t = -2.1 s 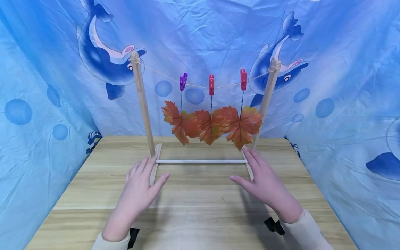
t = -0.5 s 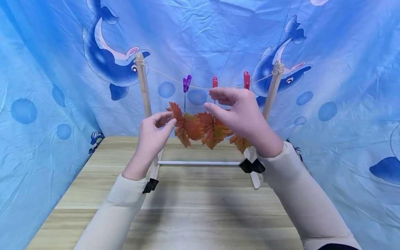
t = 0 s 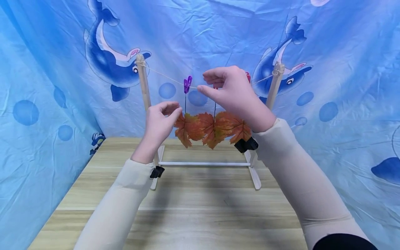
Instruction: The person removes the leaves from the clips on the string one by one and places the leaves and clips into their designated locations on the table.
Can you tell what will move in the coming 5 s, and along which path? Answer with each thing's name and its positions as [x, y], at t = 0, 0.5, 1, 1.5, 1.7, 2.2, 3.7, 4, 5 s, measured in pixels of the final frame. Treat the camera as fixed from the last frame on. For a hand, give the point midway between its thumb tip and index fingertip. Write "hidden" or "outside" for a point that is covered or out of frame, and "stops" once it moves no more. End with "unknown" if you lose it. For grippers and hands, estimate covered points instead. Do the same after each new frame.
purple clothespin: [188, 85] [188, 85] [187, 84] [186, 86] [186, 86] [186, 86] [187, 75] [189, 72] [197, 79]
orange maple leaf: [187, 128] [187, 128] [188, 127] [190, 129] [189, 130] [187, 132] [185, 137] [181, 140] [170, 160]
left hand: [177, 106] [179, 102] [183, 103] [185, 103] [184, 103] [184, 104] [184, 109] [181, 113] [172, 133]
right hand: [196, 82] [186, 73] [182, 83] [180, 83] [181, 82] [181, 81] [184, 65] [186, 62] [195, 69]

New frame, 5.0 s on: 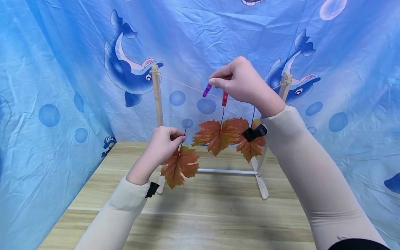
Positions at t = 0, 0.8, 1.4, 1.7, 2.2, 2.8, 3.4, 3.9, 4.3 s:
purple clothespin: [208, 90] [220, 111] [226, 130] [229, 137] [232, 150] [233, 164] [233, 176] [235, 183] [236, 186]
orange maple leaf: [179, 165] [180, 183] [179, 195] [180, 198] [180, 205] [183, 213] [183, 221] [183, 225] [185, 228]
left hand: [182, 138] [188, 158] [190, 169] [190, 173] [191, 179] [193, 187] [193, 195] [193, 200] [195, 203]
right hand: [206, 80] [220, 105] [226, 126] [229, 134] [231, 150] [231, 167] [232, 179] [234, 187] [236, 191]

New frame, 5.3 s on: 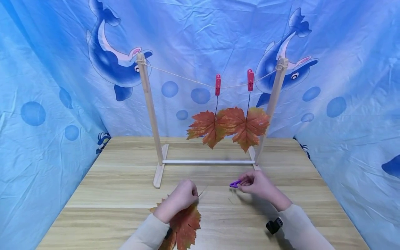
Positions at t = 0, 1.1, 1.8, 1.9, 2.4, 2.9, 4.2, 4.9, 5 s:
left hand: [191, 202] [193, 204] [197, 190] [198, 186] [199, 178] [197, 171] [198, 138] [198, 122] [198, 120]
right hand: [236, 187] [237, 191] [238, 186] [237, 185] [235, 180] [231, 174] [228, 138] [228, 112] [228, 108]

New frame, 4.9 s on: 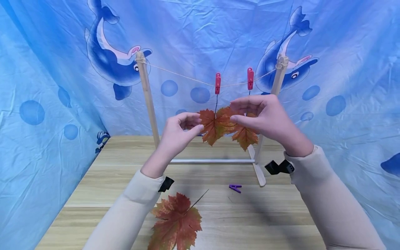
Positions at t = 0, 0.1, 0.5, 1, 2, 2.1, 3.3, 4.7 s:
red clothespin: [217, 83] [217, 83] [217, 83] [217, 83] [217, 83] [217, 83] [218, 87] [218, 73]
left hand: [198, 122] [198, 120] [198, 112] [201, 107] [212, 101] [213, 102] [216, 102] [215, 105]
right hand: [229, 112] [229, 108] [227, 96] [223, 84] [218, 73] [217, 74] [213, 81] [216, 64]

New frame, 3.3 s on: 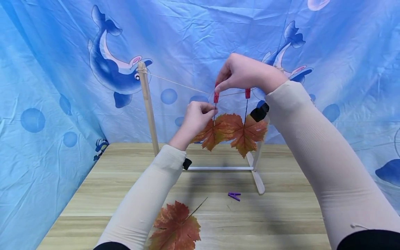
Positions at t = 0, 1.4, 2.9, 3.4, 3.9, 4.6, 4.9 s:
red clothespin: [216, 95] [217, 83] [225, 88] [226, 98] [227, 114] [229, 131] [230, 138]
orange maple leaf: [212, 133] [211, 136] [200, 153] [194, 160] [191, 169] [186, 179] [185, 185]
left hand: [214, 109] [213, 112] [205, 129] [199, 137] [197, 144] [193, 154] [192, 159]
right hand: [212, 90] [214, 74] [224, 85] [225, 97] [227, 116] [229, 133] [230, 138]

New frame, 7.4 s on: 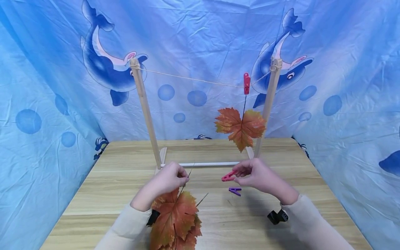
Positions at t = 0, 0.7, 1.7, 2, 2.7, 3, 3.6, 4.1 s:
red clothespin: [229, 176] [229, 186] [233, 197] [233, 199] stops
orange maple leaf: [174, 216] [175, 220] [178, 223] stops
left hand: [184, 183] [183, 189] [184, 194] [184, 195] [186, 199] [186, 198] [192, 181] [200, 170]
right hand: [230, 179] [232, 189] [234, 201] [235, 202] [237, 204] [235, 204] [234, 190] [233, 178]

